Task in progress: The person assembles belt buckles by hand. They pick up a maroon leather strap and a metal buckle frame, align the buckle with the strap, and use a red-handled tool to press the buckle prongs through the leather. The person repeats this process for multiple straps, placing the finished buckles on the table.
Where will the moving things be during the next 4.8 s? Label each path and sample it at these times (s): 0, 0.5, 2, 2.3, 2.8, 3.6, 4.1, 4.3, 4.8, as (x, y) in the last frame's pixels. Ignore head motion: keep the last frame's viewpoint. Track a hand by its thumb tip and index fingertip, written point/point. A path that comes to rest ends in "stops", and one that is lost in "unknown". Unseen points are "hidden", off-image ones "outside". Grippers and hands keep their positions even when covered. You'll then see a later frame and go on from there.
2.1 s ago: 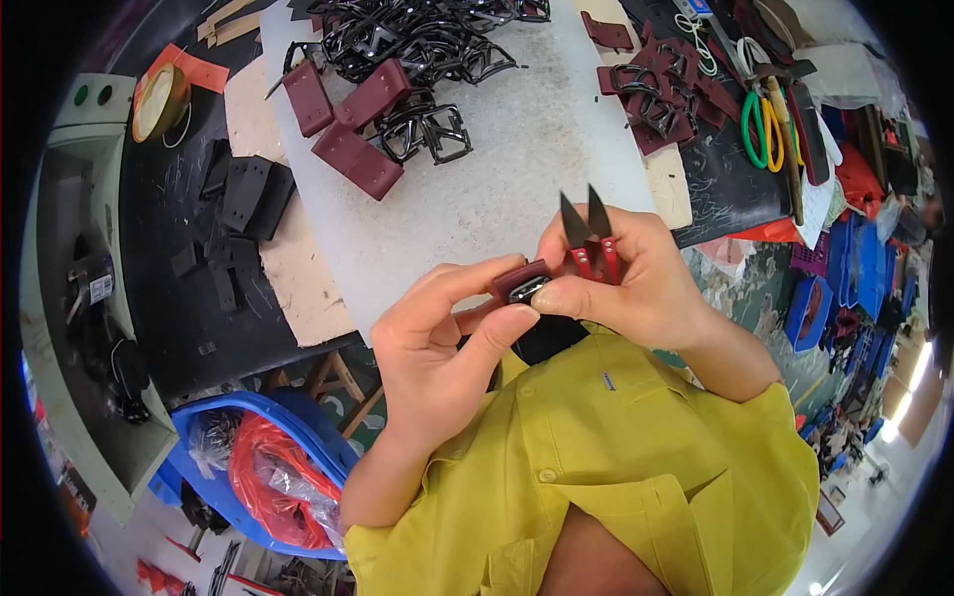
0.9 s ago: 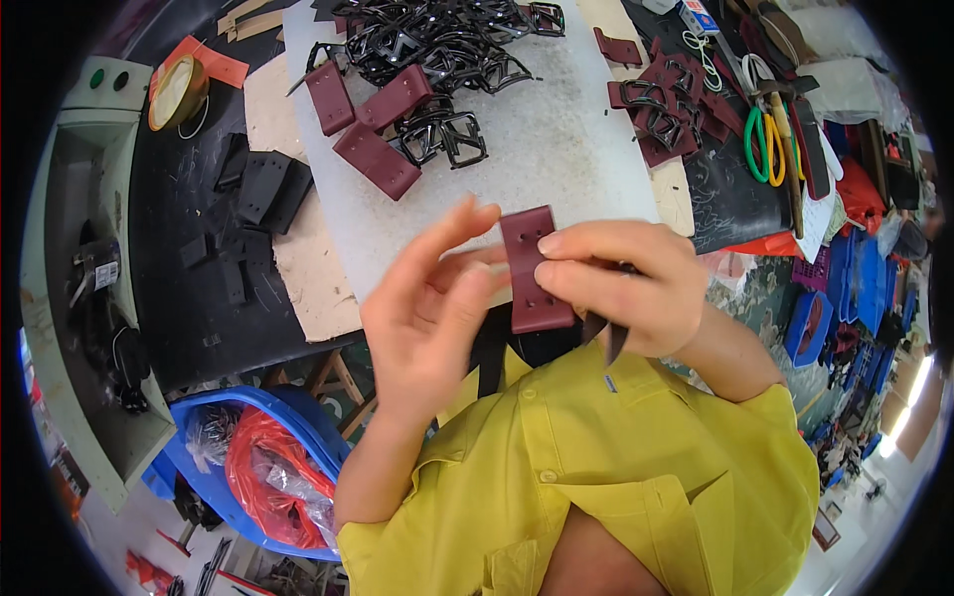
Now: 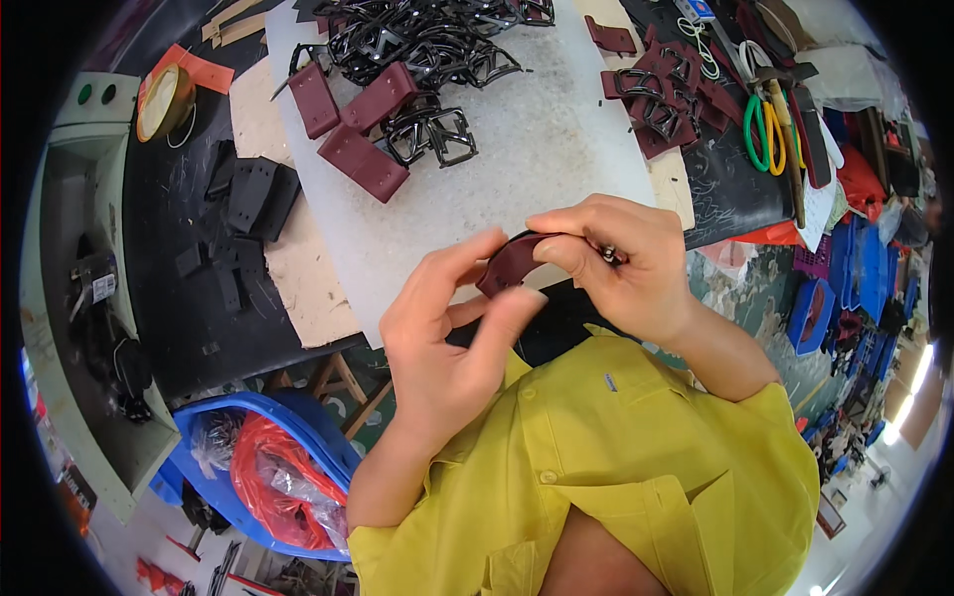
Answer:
red-handled thread snips: (607, 252) (596, 248) (582, 291) (546, 281) (609, 258) (605, 237) (581, 271) (584, 275) (637, 255)
maroon leather strap: (513, 261) (528, 288) (502, 281) (530, 273) (509, 254) (540, 288) (511, 281) (524, 279) (525, 270)
left hand: (515, 278)/(499, 241) (541, 290)/(526, 261) (494, 282)/(489, 272) (500, 274)/(491, 270) (521, 287)/(488, 226) (537, 291)/(532, 267) (507, 284)/(503, 259) (517, 294)/(512, 272) (498, 289)/(489, 267)
right hand: (547, 244)/(547, 228) (537, 257)/(543, 248) (559, 316)/(550, 303) (556, 305)/(557, 289) (551, 235)/(553, 219) (544, 260)/(545, 260) (584, 283)/(568, 258) (593, 289)/(584, 271) (604, 280)/(612, 248)

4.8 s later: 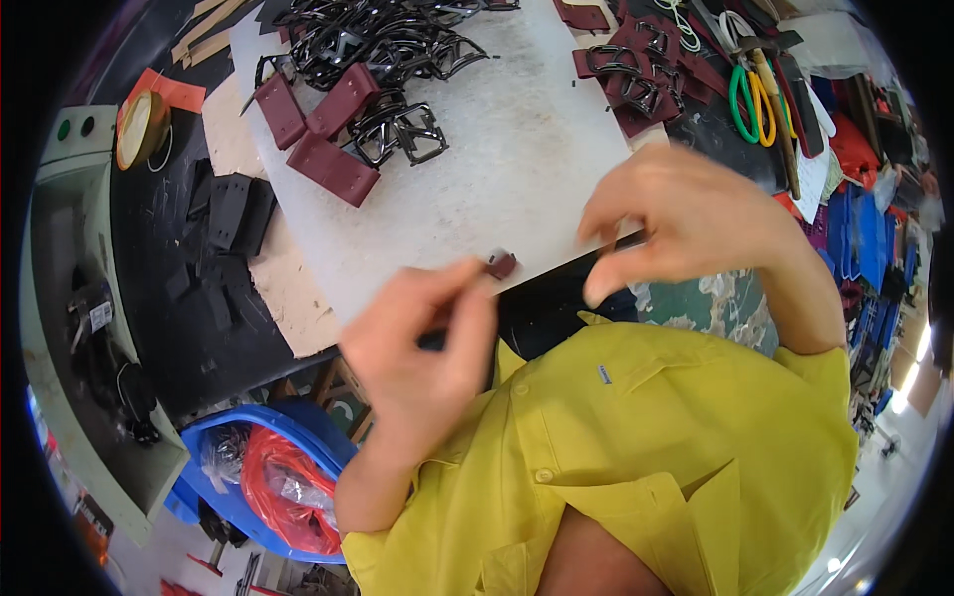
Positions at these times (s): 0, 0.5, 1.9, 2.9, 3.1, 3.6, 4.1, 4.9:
red-handled thread snips: (623, 238) (588, 224) (608, 190) (664, 109) (645, 86) (594, 209) (586, 284) (594, 235)
maroon leather strap: (499, 265) (502, 245) (501, 255) (607, 56) (623, 43) (630, 54) stops
dark metal buckle frame: hidden hidden (504, 257) (620, 62) (630, 42) hidden hidden hidden
dark metal buckle frame: (420, 134) (420, 134) (420, 134) (418, 149) (418, 152) (478, 212) (481, 254) (481, 231)
left hand: (479, 285)/(468, 263) (481, 276)/(477, 235) (464, 260)/(484, 246) (403, 142)/(394, 116) (394, 159)/(398, 131) (468, 221)/(453, 194) (470, 247)/(461, 228) (472, 232)/(444, 225)
right hand: (589, 267)/(597, 233) (541, 230)/(539, 198) (555, 210)/(520, 219) (622, 93)/(628, 53) (624, 86)/(619, 39) (508, 218)/(512, 189) (532, 268)/(529, 233) (514, 229)/(529, 209)

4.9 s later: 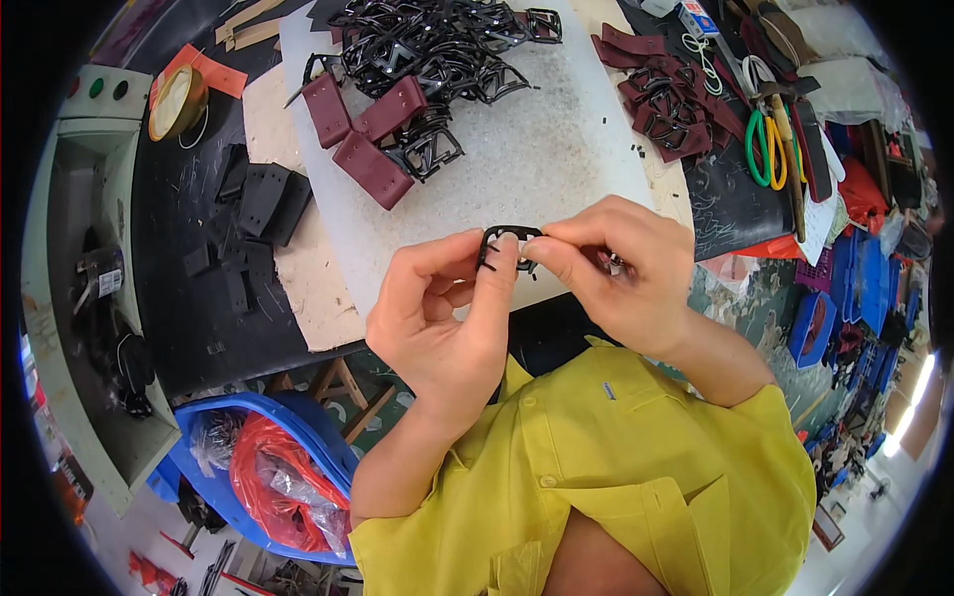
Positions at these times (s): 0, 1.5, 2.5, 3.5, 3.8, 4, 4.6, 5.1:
red-handled thread snips: (611, 264) (624, 234) (553, 279) (589, 310) (592, 270) (588, 271) (581, 291) (593, 259)
maroon leather strap: (373, 170) (392, 235) (448, 272) (502, 293) (510, 295) (512, 298) (519, 306) (498, 248)
dark metal buckle frame: (510, 250) (550, 204) (459, 303) (517, 307) (519, 311) (517, 314) (517, 320) (503, 269)
left hand: (502, 251)/(477, 241) (372, 276)/(348, 265) (402, 300)/(406, 265) (476, 302)/(484, 286) (501, 330)/(497, 283) (502, 326)/(493, 276) (505, 323)/(481, 265) (489, 307)/(481, 277)
right hand: (540, 252)/(555, 235) (559, 230)/(557, 199) (484, 309)/(465, 285) (521, 314)/(535, 281) (523, 327)/(537, 297) (520, 331)/(538, 304) (519, 329)/(544, 312) (507, 301)/(541, 279)

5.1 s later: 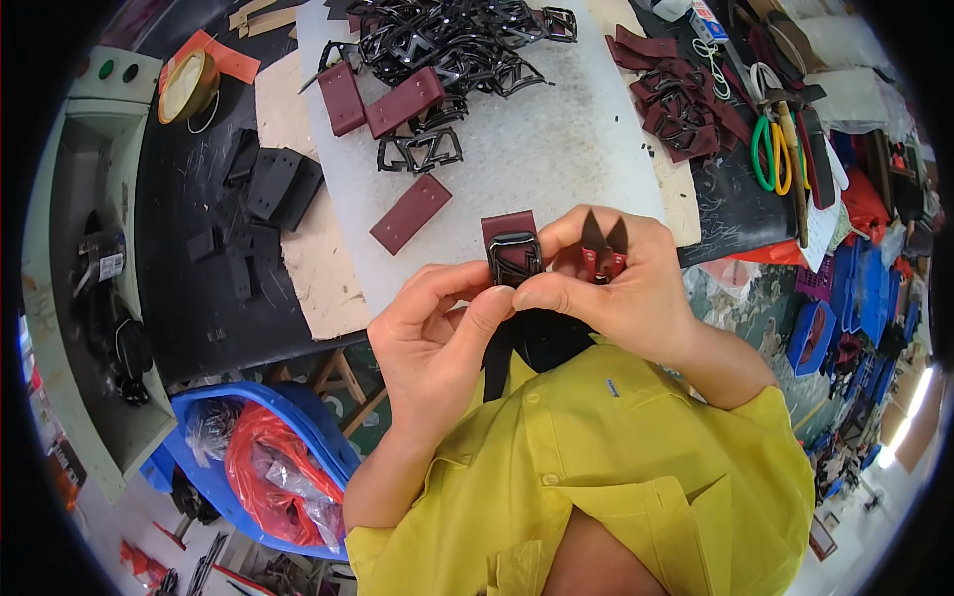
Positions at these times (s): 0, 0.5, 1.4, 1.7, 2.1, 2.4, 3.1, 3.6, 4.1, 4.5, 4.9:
red-handled thread snips: (604, 252) (583, 212) (608, 271) (560, 228) (578, 282) (581, 267) (595, 266) (636, 256) (604, 254) (586, 263) (600, 266)
maroon leather strap: (510, 238) (520, 253) (525, 309) (498, 303) (506, 320) (509, 286) (518, 265) (521, 257) (541, 273) (511, 278) (545, 272)
dark metal buckle frame: (514, 259) (518, 250) hidden hidden hidden hidden hidden (523, 222) hidden hidden hidden
left hand: (499, 297)/(491, 267) (504, 269)/(500, 255) (524, 305)/(521, 279) (495, 295)/(490, 286) (505, 307)/(497, 304) (499, 290)/(487, 289) (501, 271)/(487, 262) (541, 286)/(498, 219) (534, 287)/(527, 271) (499, 273)/(496, 256) (514, 283)/(509, 267)
right hand: (518, 290)/(551, 270) (529, 250)/(548, 270) (537, 266)/(540, 269) (547, 273)/(540, 214) (579, 297)/(563, 269) (576, 288)/(559, 250) (564, 289)/(564, 260) (569, 243)/(571, 226) (564, 263)/(554, 231) (590, 282)/(571, 246) (591, 284)/(577, 263)

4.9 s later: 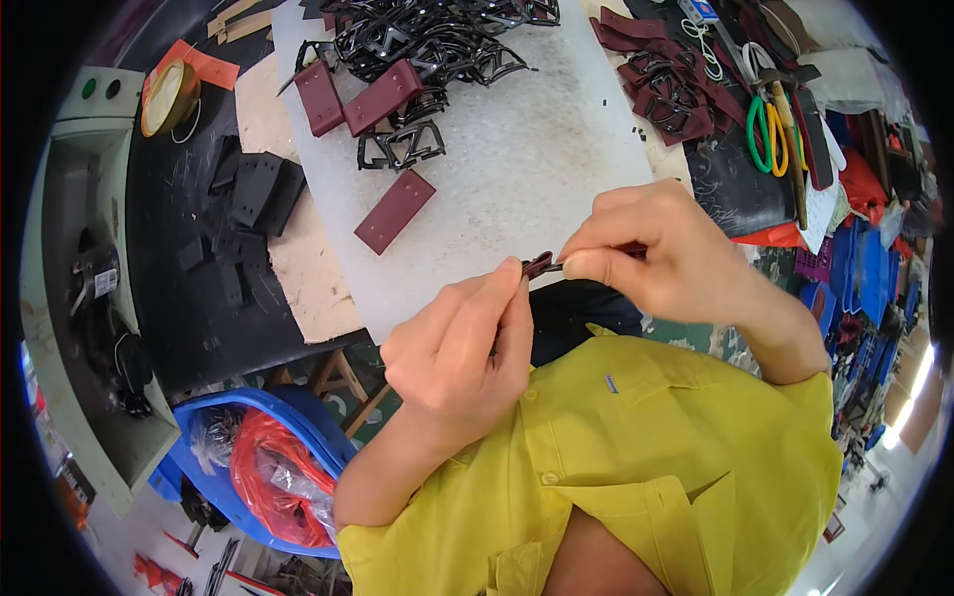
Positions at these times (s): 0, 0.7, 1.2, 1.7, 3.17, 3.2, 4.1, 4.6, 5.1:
red-handled thread snips: (593, 256) (566, 263) hidden hidden (624, 216) (613, 210) (599, 266) (590, 300) (597, 257)
maroon leather strap: (534, 267) (518, 242) (467, 209) (641, 57) stops
dark metal buckle frame: hidden (504, 223) (476, 189) hidden hidden hidden hidden hidden hidden
maroon leather strap: (395, 212) (395, 212) (395, 212) (395, 212) (395, 212) (395, 212) (395, 212) (426, 220) (507, 255)
dark metal buckle frame: (419, 142) (419, 142) (419, 142) hidden (494, 225) (493, 223) (489, 252) (486, 304) (516, 294)
stack of maroon leather straps: (383, 97) (383, 97) (383, 97) (394, 112) (403, 128) stops
left hand: (505, 277)/(498, 261) (481, 263)/(484, 212) (469, 244)/(451, 182) (416, 169)/(428, 130) (503, 227)/(491, 200) (496, 221)/(479, 197) (490, 263)/(472, 230) (403, 259)/(390, 237) (462, 300)/(457, 255)
right hand: (585, 275)/(569, 254) (573, 273)/(547, 254) (584, 238)/(587, 187) (672, 77)/(673, 55) (550, 223)/(553, 197) (547, 225)/(552, 200) (548, 271)/(525, 255) (529, 308)/(508, 284) (534, 304)/(530, 279)

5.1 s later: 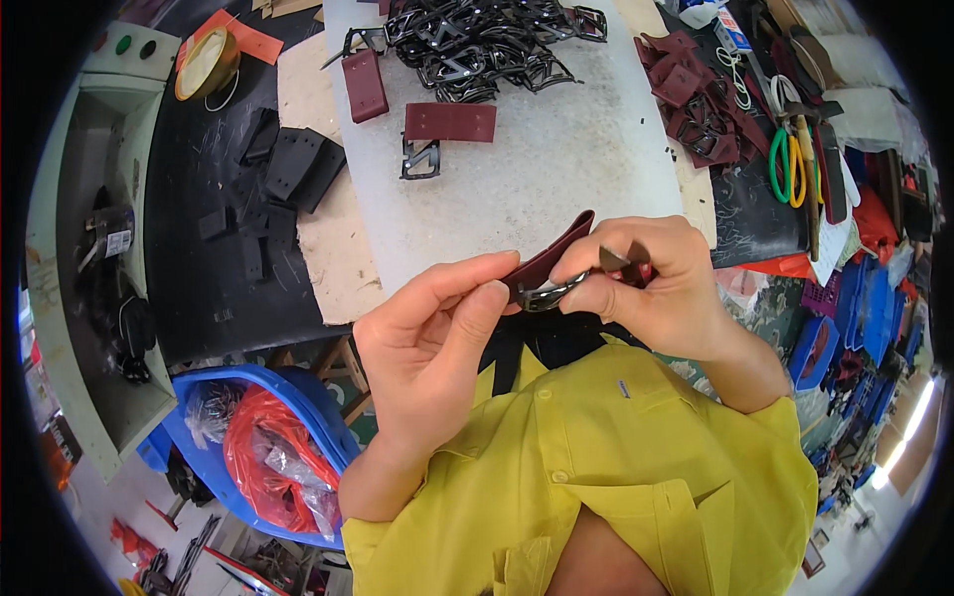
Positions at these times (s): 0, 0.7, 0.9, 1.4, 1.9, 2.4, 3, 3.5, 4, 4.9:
red-handled thread snips: (629, 265) (636, 303) (630, 298) (628, 252) (631, 237) (607, 274) (633, 232) (633, 242) (632, 265) (607, 257)
maroon leather strap: (547, 255) (550, 270) (555, 267) (568, 283) (565, 262) (555, 254) (548, 244) (556, 252) (566, 295) (537, 264)
left hand: (498, 295)/(497, 250) (518, 271)/(526, 265) (535, 288)/(538, 269) (551, 319)/(538, 264) (548, 313)/(534, 267) (546, 298)/(534, 277) (519, 290)/(543, 256) (535, 273)/(523, 227) (553, 283)/(550, 268) (517, 269)/(513, 258)
right hand: (566, 305)/(564, 280) (574, 298)/(586, 274) (575, 296)/(589, 269) (571, 317)/(580, 281) (572, 300)/(584, 273) (560, 319)/(547, 271) (585, 254)/(563, 231) (582, 256)/(569, 231) (575, 264)/(580, 237) (598, 282)/(597, 243)

